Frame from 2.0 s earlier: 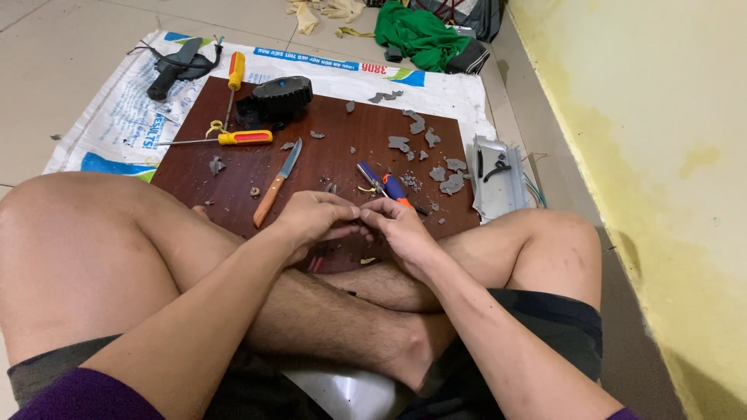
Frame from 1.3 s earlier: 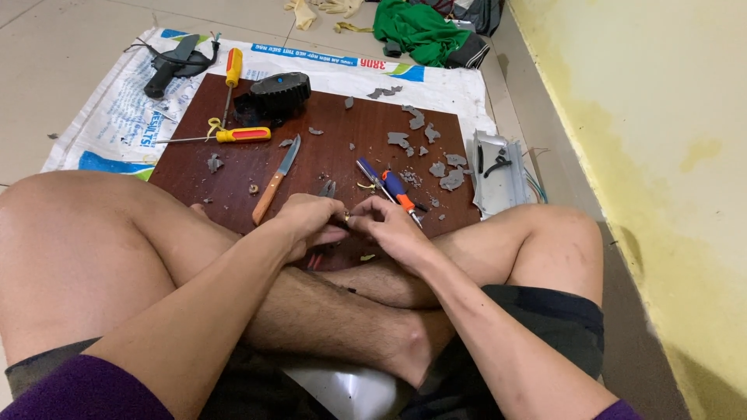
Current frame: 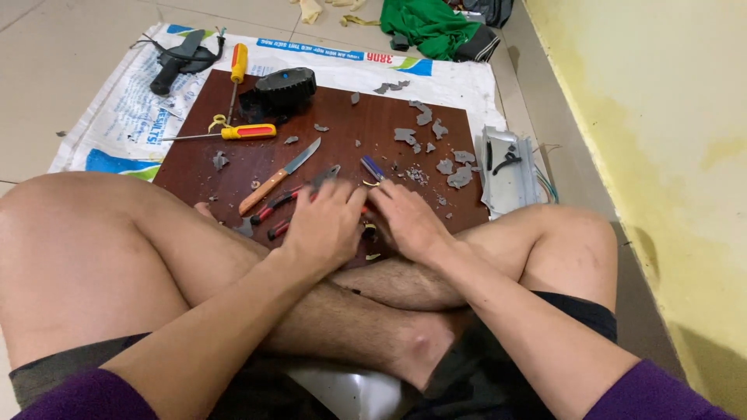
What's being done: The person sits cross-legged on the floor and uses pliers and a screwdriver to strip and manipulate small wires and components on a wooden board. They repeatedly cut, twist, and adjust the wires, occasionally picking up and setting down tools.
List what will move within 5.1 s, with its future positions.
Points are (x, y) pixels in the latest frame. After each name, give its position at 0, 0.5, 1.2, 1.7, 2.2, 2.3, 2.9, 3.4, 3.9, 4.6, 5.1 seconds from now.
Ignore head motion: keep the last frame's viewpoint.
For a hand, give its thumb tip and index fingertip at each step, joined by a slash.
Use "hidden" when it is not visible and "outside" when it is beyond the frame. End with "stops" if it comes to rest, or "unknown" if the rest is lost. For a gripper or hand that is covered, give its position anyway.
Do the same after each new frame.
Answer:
orange and blue screwdriver: (375, 188) (326, 185) (329, 196) (346, 233) (347, 231) (347, 230) hidden hidden hidden hidden hidden
left hand: (353, 223)/(361, 191) (328, 185)/(320, 197) (333, 200)/(324, 202) (344, 232)/(343, 234) (344, 238)/(337, 242) (345, 237)/(339, 240) (370, 221)/(370, 225) (351, 233)/(352, 234) (345, 233)/(342, 237) (357, 219)/(361, 210) (360, 226)/(358, 228)
right hand: (371, 208)/(369, 200) (360, 298)/(339, 272) (374, 207)/(381, 203) (371, 239)/(364, 233) (371, 242)/(363, 235) (368, 240)/(361, 234) (364, 241)/(362, 232) (368, 245)/(368, 239) (367, 244)/(366, 236) (362, 235)/(371, 216) (365, 243)/(372, 228)

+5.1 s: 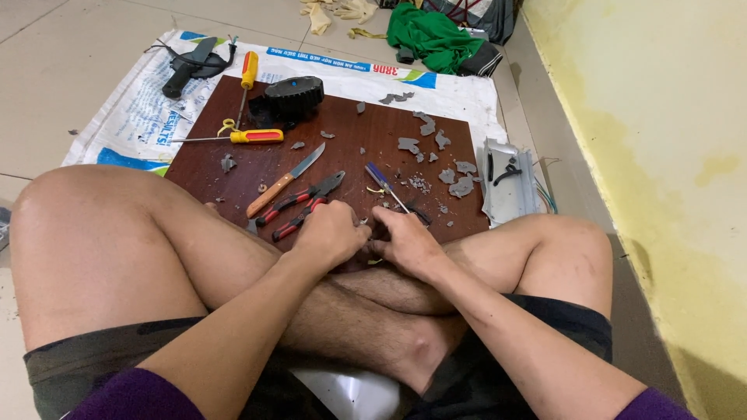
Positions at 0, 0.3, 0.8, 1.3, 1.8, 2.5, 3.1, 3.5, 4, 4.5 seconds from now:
small black coil component: (365, 225) (374, 236) (373, 243) (371, 243) (375, 246) (375, 242) (375, 240) (381, 241) (381, 237) (375, 215)
orange and blue screwdriver: hidden (357, 234) (356, 242) hidden hidden (358, 243) hidden hidden hidden (363, 219)
left hand: (361, 233)/(359, 234) (341, 239)/(335, 235) (348, 243)/(338, 249) (353, 250)/(338, 253) (344, 255)/(340, 260) (348, 249)/(337, 251) (345, 253)/(342, 257) (343, 250)/(343, 258) (356, 246)/(352, 246) (368, 225)/(365, 221)
right hand: (366, 249)/(372, 235) (376, 250)/(371, 239) (374, 250)/(366, 242) (373, 255)/(365, 251) (379, 253)/(374, 245) (380, 254)/(372, 239) (372, 252)/(375, 238) (375, 249)/(379, 237) (376, 242)/(375, 229) (377, 231)/(377, 215)

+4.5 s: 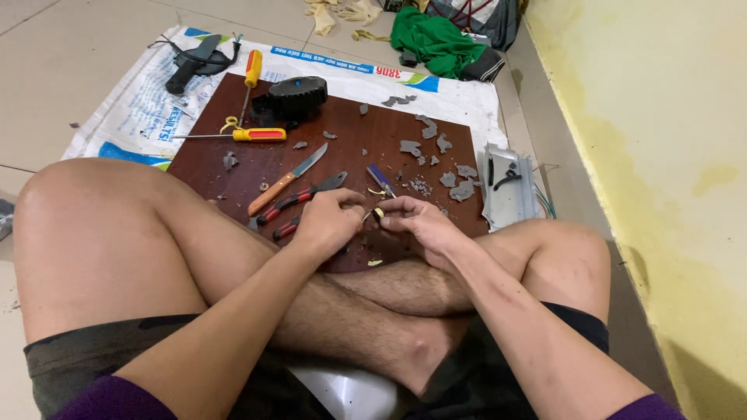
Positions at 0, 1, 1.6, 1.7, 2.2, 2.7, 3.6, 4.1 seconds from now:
orange and blue screwdriver: (365, 217) hidden hidden hidden (296, 234) (300, 230) stops
left hand: (371, 224)/(367, 219) (377, 224)/(371, 209) (364, 220)/(370, 212) (363, 221)/(368, 215) (371, 227)/(360, 232) (379, 227)/(374, 219) (356, 230)/(361, 219) (364, 224)/(370, 216)
right hand: (380, 229)/(379, 214) (385, 220)/(377, 203) (379, 206)/(379, 203) (378, 207)/(379, 205) (374, 211)/(378, 211) (379, 204)/(381, 206) (361, 219)/(375, 225) (378, 217)/(378, 220)

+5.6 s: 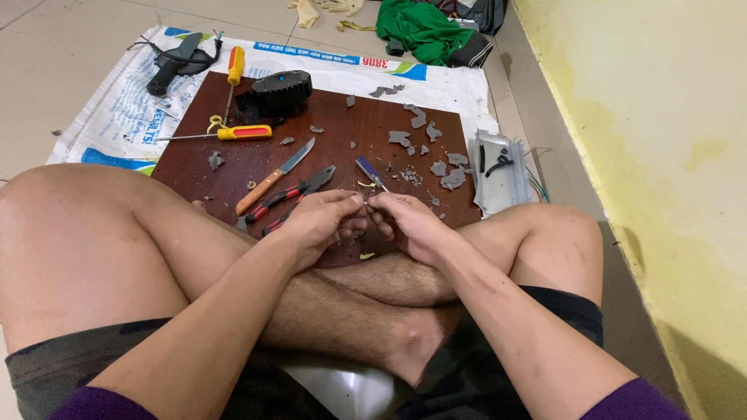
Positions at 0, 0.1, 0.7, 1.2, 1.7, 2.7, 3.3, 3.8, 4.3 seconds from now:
small black coil component: (362, 203) (356, 203) (344, 197) (328, 199) (350, 194) (359, 209) (360, 213) (363, 204) (361, 204)
curled yellow tape strip: hidden (365, 202) (365, 198) (375, 197) (432, 175) (421, 192) stops
left hand: (360, 198)/(362, 196) (353, 193)/(357, 195) (335, 187)/(337, 189) (323, 186)/(326, 195) (340, 193)/(349, 180) (358, 215)/(359, 197) (360, 217)/(359, 200) (361, 207)/(359, 188) (358, 215)/(355, 187)
right hand: (371, 200)/(368, 207) (372, 199)/(369, 205) (377, 196)/(377, 202) (378, 195)/(378, 202) (411, 181)/(423, 186) (362, 215)/(356, 200) (364, 218)/(361, 206) (362, 216)/(366, 201) (363, 216)/(360, 195)

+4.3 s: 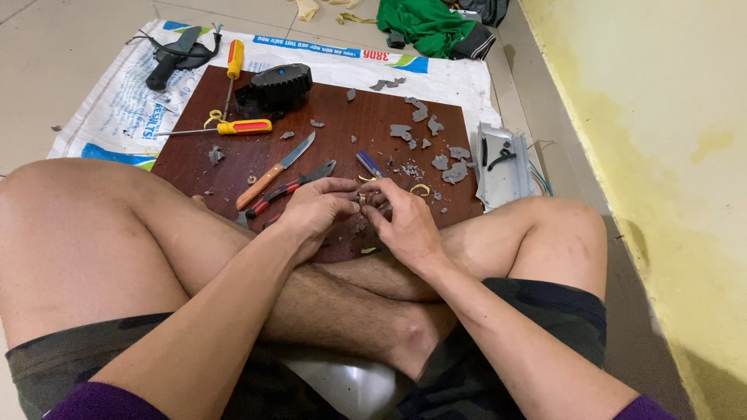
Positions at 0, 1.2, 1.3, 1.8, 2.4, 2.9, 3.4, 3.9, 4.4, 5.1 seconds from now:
small black coil component: (362, 199) (365, 197) (365, 197) (363, 205) (385, 195) (398, 193) (404, 181) (414, 176) stops
orange and blue screwdriver: hidden hidden hidden (337, 187) (329, 233) stops
red and black pliers: (294, 190) (294, 190) (294, 190) (294, 190) (312, 182) (302, 170) stops
wooden-handled knife: (277, 169) (277, 169) (277, 169) (277, 169) (277, 169) (289, 161) (294, 138) (337, 183) (338, 190) (330, 189)
left hand: (359, 211)/(356, 183) (362, 204)/(357, 190) (361, 205)/(357, 191) (359, 201)/(359, 198) (306, 191)/(297, 176) (281, 176)/(267, 166) (281, 164)/(273, 152) (334, 194)/(331, 201) stops
right hand: (365, 211)/(361, 191) (374, 199)/(365, 188) (372, 201)/(364, 189) (364, 208)/(367, 197) (370, 201)/(374, 191) (399, 186)/(389, 183) (410, 179)/(405, 176) (423, 174)/(416, 175) (424, 176)/(417, 180) (422, 176)/(420, 172)

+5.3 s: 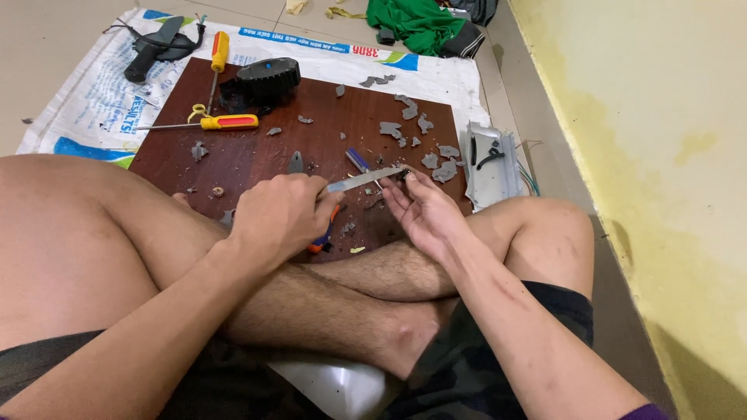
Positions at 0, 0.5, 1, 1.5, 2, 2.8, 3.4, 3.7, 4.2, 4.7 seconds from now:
small black coil component: (403, 174) (405, 171) (407, 170) (407, 171) (403, 170) (368, 188) (357, 197) stops
wooden-handled knife: (327, 189) (336, 188) (338, 188) (337, 188) (340, 185) (289, 192) stops
left hand: (330, 197)/(318, 206) (333, 192)/(329, 210) (332, 189)/(320, 207) (338, 191)/(319, 203) (339, 189)/(324, 201) (358, 215)/(354, 189) (351, 207)/(357, 194) stops
right hand: (414, 174)/(412, 170) (411, 173)/(414, 164) (414, 175)/(414, 162) (415, 178)/(413, 166) (407, 179)/(411, 173) (366, 198)/(376, 181) (362, 195)/(365, 200) (368, 196)/(367, 199) (373, 196)/(367, 198) (362, 199)/(362, 197)

